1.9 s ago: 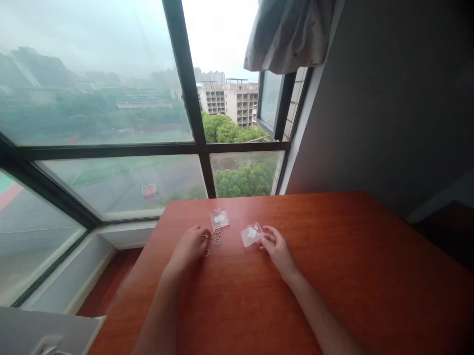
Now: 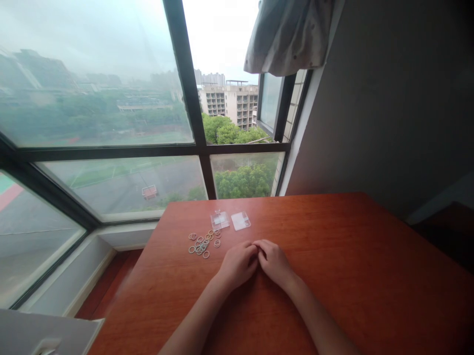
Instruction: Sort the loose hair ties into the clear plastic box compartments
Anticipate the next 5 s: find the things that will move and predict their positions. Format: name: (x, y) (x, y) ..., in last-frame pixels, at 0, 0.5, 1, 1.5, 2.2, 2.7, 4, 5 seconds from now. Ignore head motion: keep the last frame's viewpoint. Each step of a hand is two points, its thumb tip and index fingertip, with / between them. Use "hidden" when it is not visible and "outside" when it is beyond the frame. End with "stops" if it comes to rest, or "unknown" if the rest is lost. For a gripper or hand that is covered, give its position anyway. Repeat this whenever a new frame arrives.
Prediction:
pile of pastel hair ties: (203, 244) (203, 244) (203, 244) (203, 244) (203, 244) (203, 244) (203, 244) (213, 237)
left hand: (255, 259)/(257, 259) (255, 260)/(257, 259) (254, 259)/(257, 259) (254, 260)/(258, 259) (254, 260)/(257, 260) (254, 260)/(257, 260) (253, 260)/(258, 259) (220, 233)/(220, 223)

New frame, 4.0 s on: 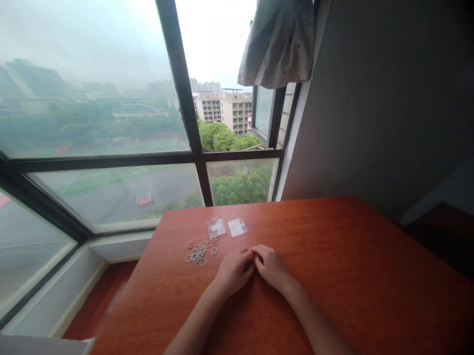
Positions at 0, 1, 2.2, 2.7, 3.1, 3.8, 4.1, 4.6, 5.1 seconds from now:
clear plastic box: (216, 228) (218, 226) (258, 244) (239, 240) (242, 245) (237, 249) (236, 249) (238, 242) (238, 242)
clear plastic lid: (237, 227) (237, 227) (273, 238) (261, 242) (259, 244) (253, 245) (253, 245) (255, 243) (256, 241)
pile of pastel hair ties: (200, 251) (209, 244) (242, 259) (238, 275) stops
left hand: (250, 266)/(255, 265) (217, 240)/(217, 230) (249, 253)/(252, 254) (232, 250)/(235, 253) (233, 257)/(236, 245) (227, 286)/(230, 271) (230, 283)/(230, 273) (228, 273)/(224, 266) (235, 284)/(237, 271)
right hand: (257, 256)/(247, 254) (255, 255)/(248, 256) (275, 244)/(270, 244) (266, 252)/(261, 252) (264, 254)/(259, 254) (260, 255)/(256, 256) (259, 255)/(257, 256) (261, 252)/(256, 250) (252, 269)/(247, 271)

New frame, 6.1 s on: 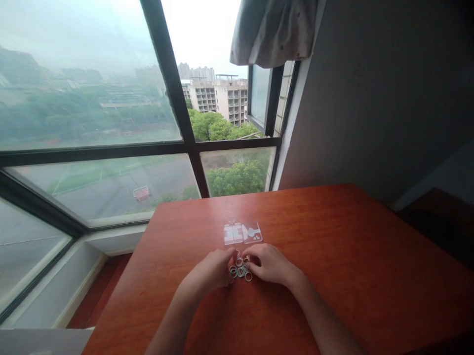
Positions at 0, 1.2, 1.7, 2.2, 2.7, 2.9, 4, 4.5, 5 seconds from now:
left hand: (229, 276)/(236, 266) (233, 270)/(237, 264) (230, 240)/(233, 238) (226, 238)/(229, 238) (223, 237)/(226, 236) (228, 237)/(230, 237) (224, 228)/(225, 229) (225, 230)/(227, 231) (226, 231)/(228, 232)
right hand: (250, 263)/(242, 262) (256, 259)/(249, 256) (254, 257)/(246, 255) (256, 255)/(253, 257) (254, 257)/(252, 260) (253, 250)/(252, 252) (250, 251)/(249, 254) (250, 250)/(249, 254) (246, 248)/(252, 253)

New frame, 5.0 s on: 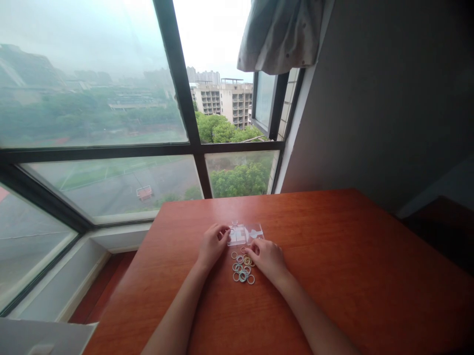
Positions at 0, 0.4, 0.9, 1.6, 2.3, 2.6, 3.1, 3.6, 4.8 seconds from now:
left hand: (228, 231)/(230, 232) (227, 230)/(228, 228) (240, 240)/(242, 241) (227, 229)/(228, 229) (227, 229)/(228, 229) (228, 230)/(229, 229) (230, 231)/(232, 231) (243, 242)/(245, 245) (227, 229)/(228, 230)
right hand: (247, 249)/(254, 254) (251, 251)/(248, 251) (252, 244)/(251, 247) (249, 248)/(247, 250) (243, 259)/(242, 257) (243, 259)/(242, 258) (248, 249)/(247, 252) (250, 242)/(251, 246) (257, 259)/(256, 261)

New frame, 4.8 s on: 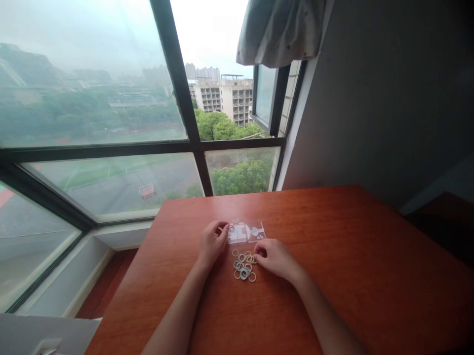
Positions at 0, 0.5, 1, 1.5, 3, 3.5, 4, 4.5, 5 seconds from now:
left hand: (228, 227)/(229, 228) (228, 227)/(229, 228) (228, 227)/(229, 228) (228, 227)/(230, 228) (248, 246)/(249, 248) (227, 227)/(227, 228) (227, 226)/(227, 228) (230, 227)/(230, 229) (231, 228)/(231, 229)
right hand: (258, 256)/(257, 258) (258, 258)/(255, 260) (256, 254)/(252, 256) (258, 256)/(256, 259) (254, 241)/(254, 245) (255, 244)/(254, 246) (256, 246)/(253, 247) (254, 259)/(252, 260) (254, 260)/(251, 259)

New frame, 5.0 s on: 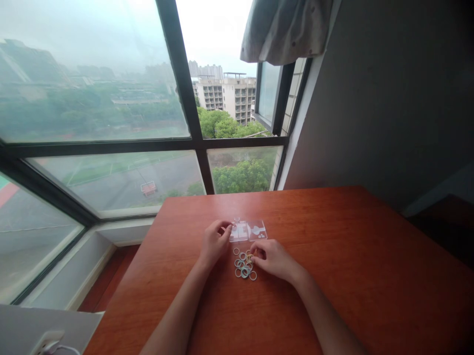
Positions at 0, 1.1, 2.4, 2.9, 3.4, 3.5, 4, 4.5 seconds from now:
left hand: (232, 227)/(233, 228) (232, 226)/(233, 228) (240, 238)/(241, 240) (227, 232)/(229, 233) (228, 232)/(230, 233) (228, 232)/(231, 233) (248, 243)/(251, 244) (249, 245)/(251, 247)
right hand: (255, 258)/(252, 257) (254, 267)/(249, 268) (255, 246)/(254, 245) (252, 265)/(255, 266) (252, 268)/(255, 267) (253, 266)/(254, 266) (254, 243)/(256, 245) (254, 242)/(256, 245)

